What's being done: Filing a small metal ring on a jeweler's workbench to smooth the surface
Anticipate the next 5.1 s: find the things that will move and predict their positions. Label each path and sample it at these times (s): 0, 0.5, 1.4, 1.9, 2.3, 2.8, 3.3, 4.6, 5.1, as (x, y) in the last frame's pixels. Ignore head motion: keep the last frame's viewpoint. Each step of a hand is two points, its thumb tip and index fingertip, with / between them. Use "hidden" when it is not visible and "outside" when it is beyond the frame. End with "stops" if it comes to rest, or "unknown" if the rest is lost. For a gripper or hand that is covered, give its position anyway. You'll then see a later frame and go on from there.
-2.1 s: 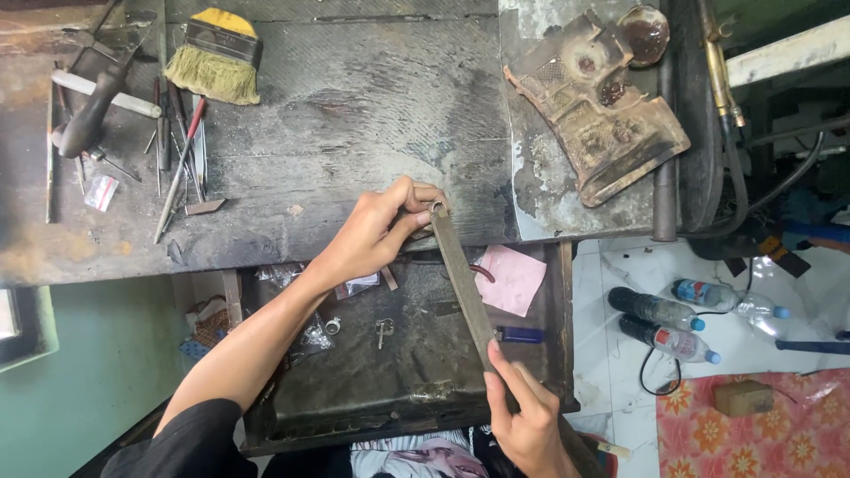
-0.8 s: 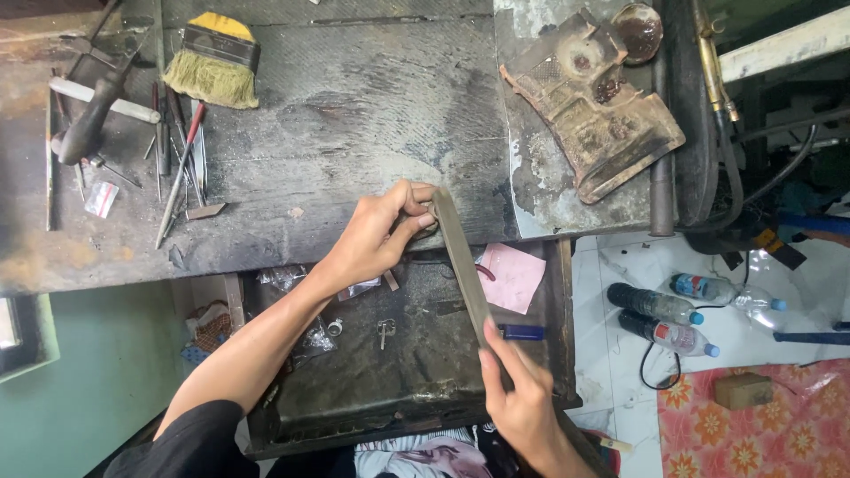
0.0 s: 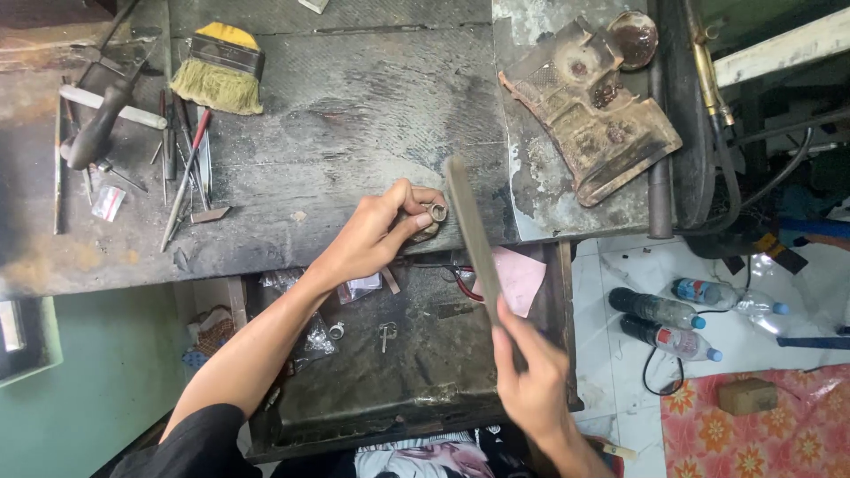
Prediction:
large flat metal file: (489, 283) (443, 216) (481, 322) (421, 161) (481, 286) (433, 203) (473, 260) (483, 276) (432, 199)
right hand: (497, 335)/(502, 306) (458, 265)/(452, 237) (490, 368)/(488, 343) (435, 218)/(432, 186) (488, 340)/(497, 311) (448, 251)/(440, 225) (481, 311)/(476, 285) (491, 329)/(498, 299) (446, 252)/(441, 224)

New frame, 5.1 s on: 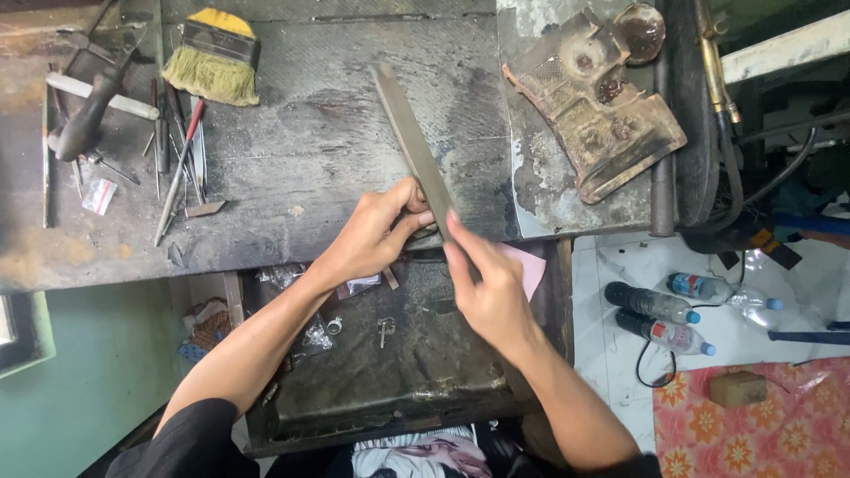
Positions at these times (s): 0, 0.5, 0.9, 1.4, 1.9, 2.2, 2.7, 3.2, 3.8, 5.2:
large flat metal file: (434, 195) (445, 178) (483, 316) (418, 157) (480, 285) (472, 276) (437, 176) (481, 311) (433, 176) (487, 277)
right hand: (448, 249)/(443, 221) (460, 239)/(455, 209) (491, 361)/(489, 333) (434, 212)/(428, 182) (489, 336)/(486, 309) (475, 324)/(482, 289) (448, 231)/(447, 196) (489, 357)/(493, 324) (443, 228)/(438, 199) (494, 331)/(501, 301)

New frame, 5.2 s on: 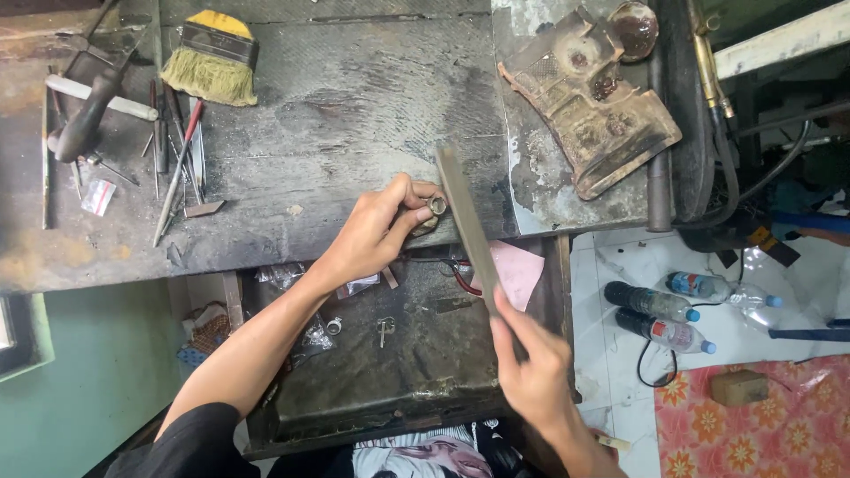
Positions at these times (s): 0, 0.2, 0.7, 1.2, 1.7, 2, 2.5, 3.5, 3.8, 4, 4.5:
large flat metal file: (486, 272) (480, 309) (425, 161) (484, 314) (419, 158) (480, 265) (460, 251) (480, 271) (490, 281) stops
left hand: (427, 209)/(411, 212) (426, 210)/(409, 212) (427, 213)/(418, 212) (427, 210)/(418, 212) (427, 210)/(413, 213) (427, 210)/(417, 210) (423, 203)/(410, 208) (431, 208)/(443, 204) (430, 207)/(424, 206) (433, 209)/(417, 207) (438, 220)/(453, 202)
right hand: (494, 325)/(500, 295) (490, 356)/(492, 324) (442, 215)/(435, 187) (493, 358)/(492, 333) (440, 215)/(437, 179) (489, 318)/(495, 289) (476, 304)/(474, 277) (486, 314)/(491, 288) (491, 315)/(499, 292) (488, 314)/(500, 293) (483, 325)/(503, 294)

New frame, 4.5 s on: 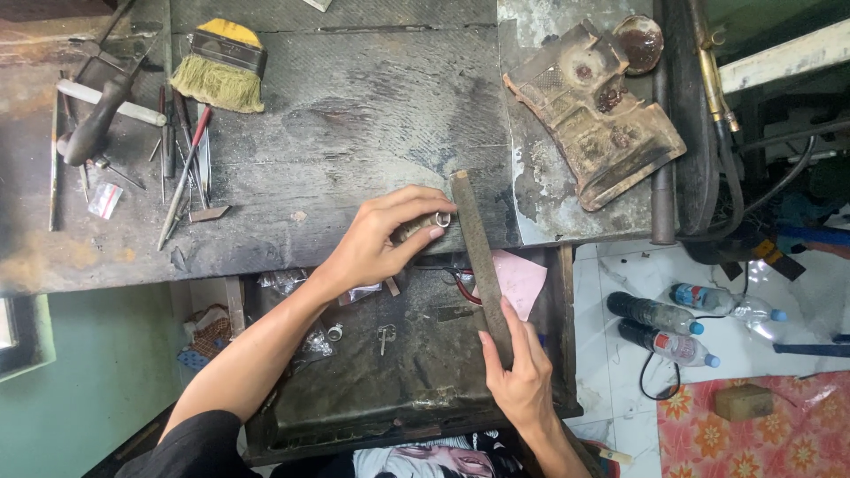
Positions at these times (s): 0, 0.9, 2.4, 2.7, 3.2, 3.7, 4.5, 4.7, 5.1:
large flat metal file: (490, 295) (463, 273) (399, 305) (389, 317) (388, 311) (383, 322) (343, 254) stops
small silver ring: (442, 219) hidden (362, 271) (377, 299) (419, 283) (372, 273) (362, 201) (379, 153) (347, 194)
left hand: (440, 229)/(456, 211) (432, 222)/(412, 223) (368, 282)/(355, 272) (385, 312)/(375, 304) (354, 296)/(350, 317) (390, 389)/(397, 379) (330, 301)/(347, 300) stops
right hand: (484, 335)/(504, 303) (471, 324)/(472, 297) (384, 329)/(416, 295) (384, 324)/(418, 285) (421, 287)/(417, 274) (376, 290)/(366, 279) (366, 206)/(379, 223) (377, 168)/(391, 182) (350, 219)/(361, 227)

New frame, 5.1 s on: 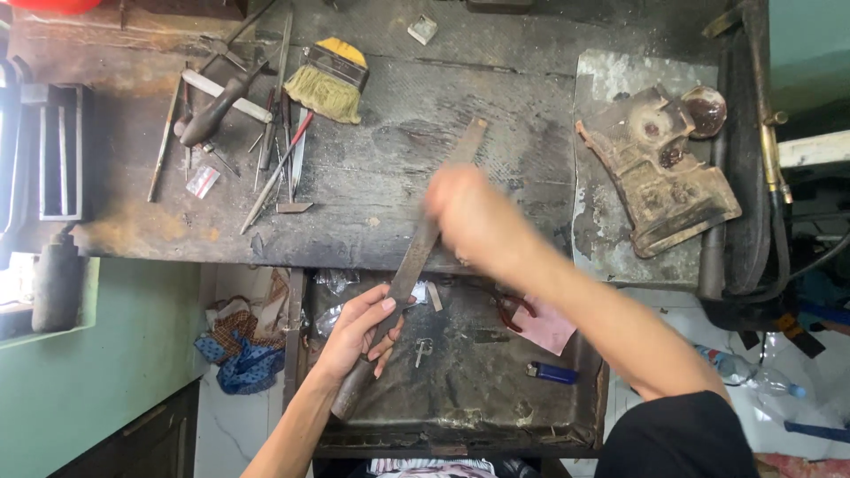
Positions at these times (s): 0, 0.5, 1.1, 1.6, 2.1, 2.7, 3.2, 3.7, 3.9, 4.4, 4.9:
small silver ring: (429, 208) (455, 168) (454, 167) (444, 190) (436, 215) (425, 223) (449, 177) (465, 158) (440, 198) (444, 190) (447, 192)
left hand: (389, 303)/(404, 306) (385, 298)/(402, 279) (386, 298)/(404, 278) (388, 297)/(404, 277) (391, 297)/(407, 284) (391, 298)/(407, 283) (387, 298)/(403, 277) (387, 298)/(403, 277) (386, 297)/(404, 277) (386, 298)/(404, 276) (390, 297)/(407, 284)
right hand: (428, 232)/(437, 241) (435, 226)/(448, 237) (463, 174)/(459, 188) (444, 192)/(453, 203) (462, 223)/(454, 235) (421, 230)/(447, 239) (446, 191)/(452, 204) (461, 169)/(467, 168) (452, 220)/(441, 218) (438, 207)/(453, 209) (460, 200)/(452, 207)

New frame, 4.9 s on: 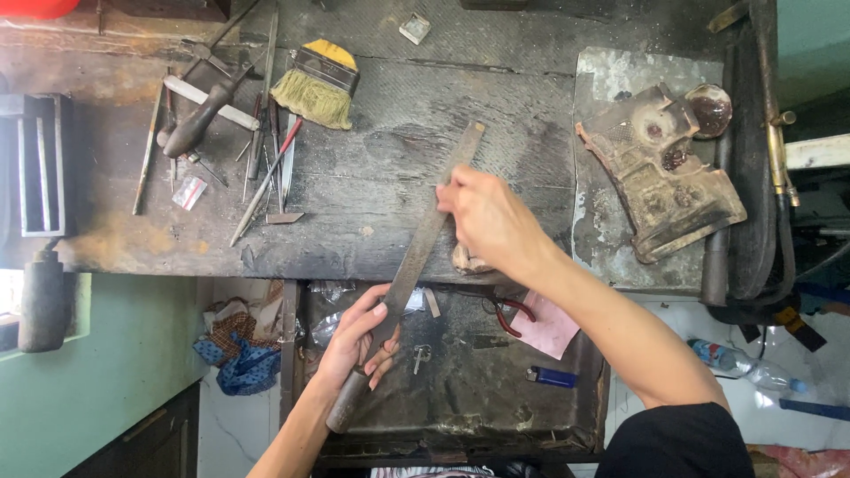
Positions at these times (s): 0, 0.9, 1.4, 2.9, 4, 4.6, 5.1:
small silver ring: (442, 199) (434, 222) (437, 209) (453, 178) (442, 197) (410, 288) (410, 288)
right hand: (456, 208)/(448, 215) (453, 225)/(437, 227) (448, 213)/(452, 244) (450, 188)/(457, 195) (452, 198)/(455, 222) (434, 219)/(451, 233) (458, 383)/(449, 396)

